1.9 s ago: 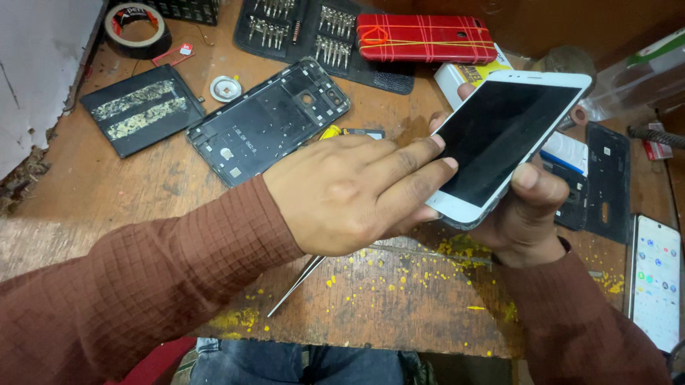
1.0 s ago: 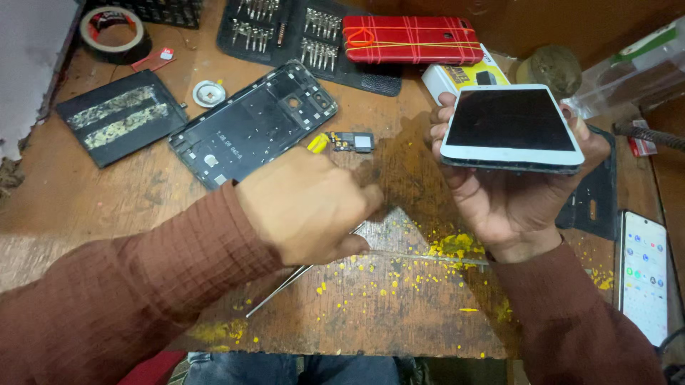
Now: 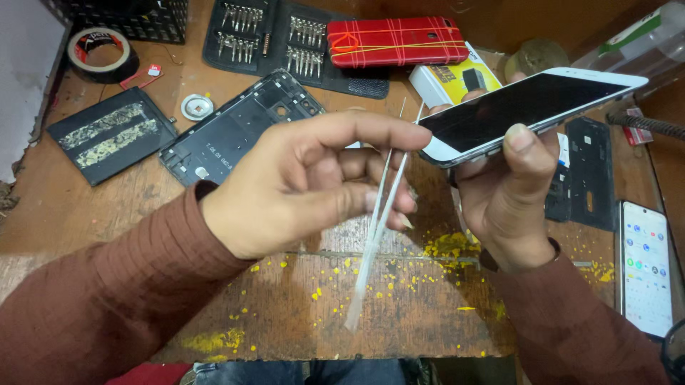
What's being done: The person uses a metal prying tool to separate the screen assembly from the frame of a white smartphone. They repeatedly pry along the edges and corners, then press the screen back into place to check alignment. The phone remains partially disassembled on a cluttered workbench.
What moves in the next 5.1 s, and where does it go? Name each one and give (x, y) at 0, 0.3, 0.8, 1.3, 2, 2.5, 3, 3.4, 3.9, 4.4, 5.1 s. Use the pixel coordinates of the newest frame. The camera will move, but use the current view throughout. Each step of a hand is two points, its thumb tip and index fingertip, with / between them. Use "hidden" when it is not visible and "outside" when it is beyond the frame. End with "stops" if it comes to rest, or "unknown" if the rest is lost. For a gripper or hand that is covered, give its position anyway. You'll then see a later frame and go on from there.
white smartphone: (530, 112) (517, 115) (518, 113) (513, 121) (510, 118) (516, 110) (471, 142) (440, 172) (402, 189) (397, 194) (392, 192)
metal tweezers: (380, 219) (257, 161) (318, 276) (305, 303) (306, 308) (304, 297) (341, 212) (300, 156) (304, 184) (304, 182) (305, 190)
left hand: (374, 202)/(419, 138) (365, 149)/(373, 142) (391, 234)/(395, 207) (394, 232)/(396, 221) (387, 250)/(369, 233) (377, 223)/(378, 215) (405, 239)/(416, 149) (370, 162)/(333, 62) (379, 176)/(383, 135) (377, 177)/(378, 131) (378, 192)/(366, 145)
right hand: (517, 128)/(496, 100) (495, 139)/(500, 96) (481, 156)/(521, 76) (473, 172)/(532, 76) (472, 169)/(538, 73) (529, 147)/(506, 89) (536, 157)/(468, 92) (503, 157)/(406, 146) (420, 177)/(410, 118) (384, 232)/(404, 127) (386, 234)/(398, 128)

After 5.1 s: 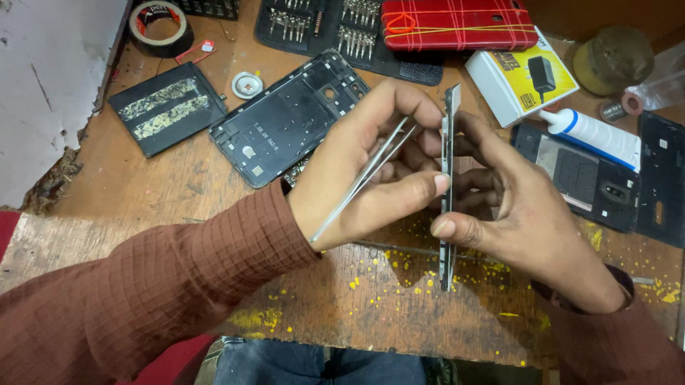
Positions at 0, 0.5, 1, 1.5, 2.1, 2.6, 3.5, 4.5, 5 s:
metal tweezers: (366, 178) (362, 180) (362, 187) (357, 178) (375, 181) (368, 178) (380, 192) (381, 203) (382, 211)
left hand: (436, 186)/(428, 134) (432, 186)/(426, 137) (435, 185)/(414, 143) (427, 178)/(410, 135) (438, 204)/(422, 137) (431, 205)/(426, 133) (433, 214)/(421, 137) (443, 221)/(422, 142) (444, 221)/(427, 157)
right hand: (439, 231)/(456, 118) (438, 233)/(456, 120) (440, 241)/(445, 129) (444, 242)/(430, 146) (445, 236)/(433, 139) (443, 236)/(431, 138) (437, 232)/(454, 125) (450, 223)/(439, 136) (455, 233)/(466, 123)

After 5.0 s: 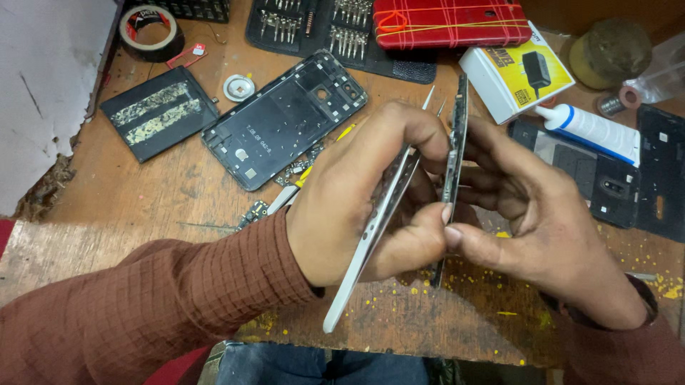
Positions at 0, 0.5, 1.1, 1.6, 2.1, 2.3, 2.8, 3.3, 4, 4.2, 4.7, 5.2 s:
white smartphone: (452, 180) (453, 172) (458, 182) (461, 197) (455, 211) (460, 208) (472, 193) (492, 159) (509, 168) (511, 170) (511, 170) (520, 174)
metal tweezers: (380, 214) (373, 224) (382, 208) (367, 211) (347, 194) (341, 182) (328, 184) (357, 206) (371, 247) (372, 249) (371, 248) (365, 235)
left hand: (445, 224)/(427, 156) (435, 202)/(422, 160) (439, 200)/(458, 127) (435, 194)/(462, 135) (424, 172)/(445, 133) (420, 172)/(442, 139) (425, 185)/(444, 155) (441, 205)/(459, 168) (461, 241)/(477, 206) (460, 245)/(473, 213) (455, 246)/(472, 213) (463, 241)/(479, 213)
right hand: (457, 235)/(467, 119) (452, 239)/(478, 107) (453, 217)/(473, 121) (448, 225)/(475, 117) (424, 226)/(445, 138) (423, 224)/(456, 127) (430, 214)/(486, 113) (452, 206)/(496, 91) (471, 246)/(511, 105) (472, 252)/(516, 107) (472, 249)/(519, 103) (476, 245)/(533, 110)

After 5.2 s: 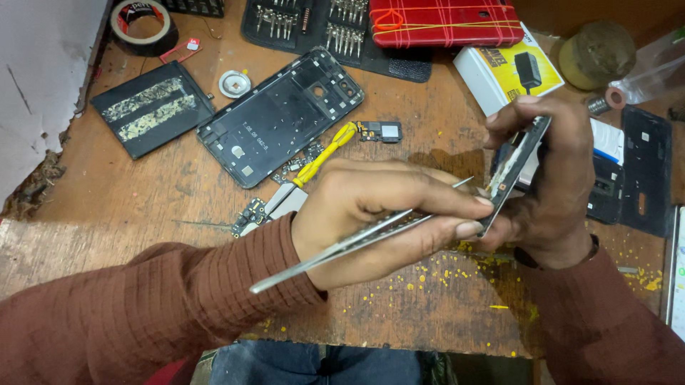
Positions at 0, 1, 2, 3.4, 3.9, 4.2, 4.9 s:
white smartphone: (514, 174) (496, 178) (477, 178) (457, 190) (455, 214) (452, 214) (444, 208)
metal tweezers: (364, 234) (347, 204) (331, 199) (329, 213) (356, 234) (349, 233) (332, 204)
left hand: (460, 239)/(476, 212) (447, 205)/(462, 193) (424, 193)/(433, 184) (427, 197)/(430, 205) (450, 214)/(446, 199) (444, 209)/(441, 200) (431, 193)/(439, 195)
right hand: (470, 243)/(525, 111) (440, 222)/(517, 110) (439, 218)/(506, 115) (422, 247)/(464, 128) (424, 252)/(466, 148) (421, 250)/(465, 151) (417, 242)/(455, 145)

